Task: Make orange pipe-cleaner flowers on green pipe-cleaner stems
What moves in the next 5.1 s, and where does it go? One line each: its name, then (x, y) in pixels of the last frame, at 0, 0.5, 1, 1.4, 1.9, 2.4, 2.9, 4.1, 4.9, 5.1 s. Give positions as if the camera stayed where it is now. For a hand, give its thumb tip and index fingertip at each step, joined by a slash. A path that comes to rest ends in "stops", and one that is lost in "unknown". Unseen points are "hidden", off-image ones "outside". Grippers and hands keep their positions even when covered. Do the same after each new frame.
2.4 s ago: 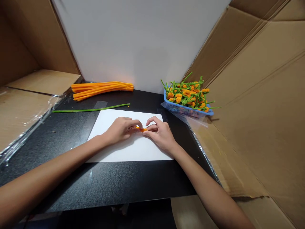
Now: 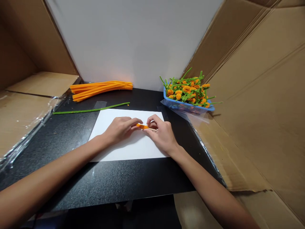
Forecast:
coiled orange pipe cleaner: (142, 127) (144, 127) (145, 127) (141, 129) (141, 126) (141, 122) hidden (121, 120) (129, 116) (133, 115)
green pipe cleaner: (92, 110) (92, 110) (92, 110) (92, 110) (92, 110) (92, 110) (92, 110) (130, 106) (189, 111) (180, 113)
left hand: (139, 126)/(141, 125) (139, 126)/(142, 127) (139, 126)/(143, 127) (139, 131)/(142, 127) (139, 131)/(138, 135) (132, 121)/(134, 120) (137, 126)/(136, 125) (123, 106)/(127, 106) (129, 117)/(128, 117) (133, 116)/(133, 116)
right hand: (146, 130)/(147, 126) (145, 129)/(148, 127) (145, 129)/(149, 125) (146, 130)/(144, 132) (143, 134)/(142, 138) (144, 125)/(145, 122) (143, 124)/(140, 128) (151, 119)/(150, 112) (158, 110)/(154, 110) (155, 111)/(152, 111)

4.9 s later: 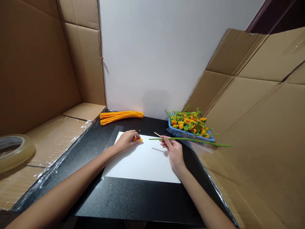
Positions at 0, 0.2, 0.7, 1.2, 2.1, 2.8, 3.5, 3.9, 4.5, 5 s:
coiled orange pipe cleaner: (141, 140) (145, 139) (150, 142) (153, 145) (154, 149) (153, 151) (154, 151) (155, 151) (159, 140) (156, 139)
green pipe cleaner: (188, 139) (182, 140) (188, 142) (180, 137) (170, 134) (164, 135) (159, 141) (158, 146) (169, 141) (167, 141)
left hand: (141, 140)/(140, 140) (145, 140)/(145, 140) (151, 143)/(150, 143) (153, 147)/(151, 151) (157, 144)/(156, 154) (156, 144)/(156, 154) (156, 143)/(155, 155) (156, 145)/(157, 155) (148, 137)/(149, 131) (144, 133)/(145, 133)
right hand: (165, 137)/(162, 137) (163, 138)/(160, 137) (161, 138)/(159, 138) (161, 138)/(158, 139) (160, 140)/(161, 143) (157, 142)/(160, 144) (158, 142)/(160, 144) (161, 139)/(163, 141) (173, 135)/(179, 137) (167, 136)/(168, 135)

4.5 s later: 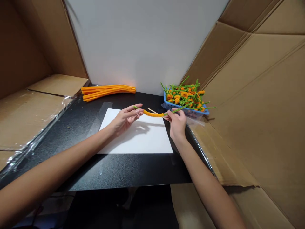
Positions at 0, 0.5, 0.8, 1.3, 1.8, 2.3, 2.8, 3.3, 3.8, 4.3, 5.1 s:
coiled orange pipe cleaner: (153, 114) (149, 113) (158, 116) (164, 118) (154, 113) (138, 114) (129, 111) (125, 108) (142, 121) (139, 119) (139, 122)
green pipe cleaner: (164, 114) (161, 115) (169, 117) (170, 119) (160, 114) (147, 116) (137, 115) (138, 112) (152, 125) (148, 126) (149, 125)
left hand: (140, 111)/(142, 105) (136, 108)/(136, 108) (143, 113)/(144, 114) (142, 111)/(141, 113) (140, 112)/(139, 114) (142, 112)/(138, 111) (144, 115)/(139, 110) (136, 107)/(131, 105) (143, 120)/(144, 119) (137, 120)/(137, 120) (137, 121)/(138, 121)
right hand: (168, 109)/(174, 110) (162, 110)/(162, 109) (151, 118)/(149, 111) (151, 117)/(151, 115) (157, 112)/(156, 111) (158, 112)/(159, 114) (150, 116)/(152, 117) (151, 115)/(152, 118) (159, 113)/(162, 107) (158, 119)/(152, 115) (158, 119)/(152, 116)

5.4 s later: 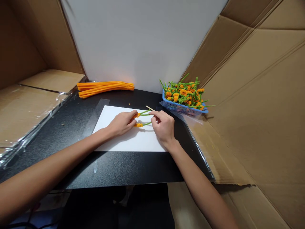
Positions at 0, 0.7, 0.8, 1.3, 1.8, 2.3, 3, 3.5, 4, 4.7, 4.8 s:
left hand: (135, 120)/(137, 119) (139, 120)/(140, 122) (140, 120)/(141, 123) (141, 120)/(142, 123) (142, 121)/(141, 115) (141, 120)/(141, 119) (138, 117)/(138, 117) stops
right hand: (155, 117)/(148, 114) (151, 116)/(148, 116) (151, 116)/(148, 116) (152, 115)/(148, 116) (152, 115)/(148, 116) (151, 115)/(147, 117) (153, 115)/(149, 116) (150, 117)/(146, 119) (146, 119)/(145, 119) stops

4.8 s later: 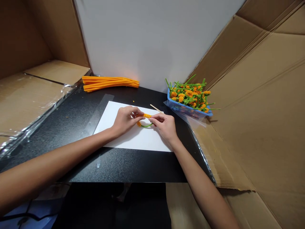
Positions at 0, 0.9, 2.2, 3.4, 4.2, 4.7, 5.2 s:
coiled orange pipe cleaner: (144, 117) (139, 113) (142, 111) (147, 117) (146, 117) (143, 116) (145, 111)
green pipe cleaner: (146, 125) (146, 124) (151, 117) hidden (155, 121) (149, 118) (150, 114)
left hand: (145, 117)/(143, 116) (139, 107)/(137, 111) (140, 109)/(142, 109) (145, 117)/(143, 117) (142, 116)/(142, 117) (138, 111)/(138, 112) (135, 110)/(134, 112)
right hand: (149, 118)/(149, 119) (155, 113)/(154, 115) (146, 120)/(145, 117) (147, 118)/(143, 116) (146, 118)/(143, 117) (154, 117)/(152, 120) (155, 118)/(153, 120)

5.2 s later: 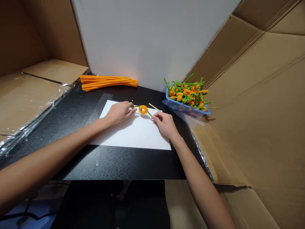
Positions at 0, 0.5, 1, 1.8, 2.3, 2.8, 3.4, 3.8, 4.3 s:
coiled orange pipe cleaner: (143, 109) (145, 112) (145, 112) (145, 115) (145, 116) (146, 118) (143, 112) (142, 111) (145, 101)
green pipe cleaner: (149, 113) (139, 110) (149, 113) (155, 118) (152, 117) (155, 119) (148, 113) (148, 113) (151, 103)
left hand: (134, 109)/(133, 111) (130, 113)/(135, 112) (140, 111)/(138, 115) (141, 113)/(138, 121) (141, 113)/(139, 121) (142, 116)/(139, 123) (132, 108)/(133, 113) (131, 107)/(130, 113) (135, 105)/(134, 107)
right hand: (153, 117)/(152, 119) (151, 118)/(149, 124) (148, 114)/(145, 115) (149, 116)/(147, 118) (149, 117)/(148, 119) (149, 119)/(150, 123) (155, 115)/(151, 118) (156, 114)/(153, 117) (159, 108)/(158, 111)

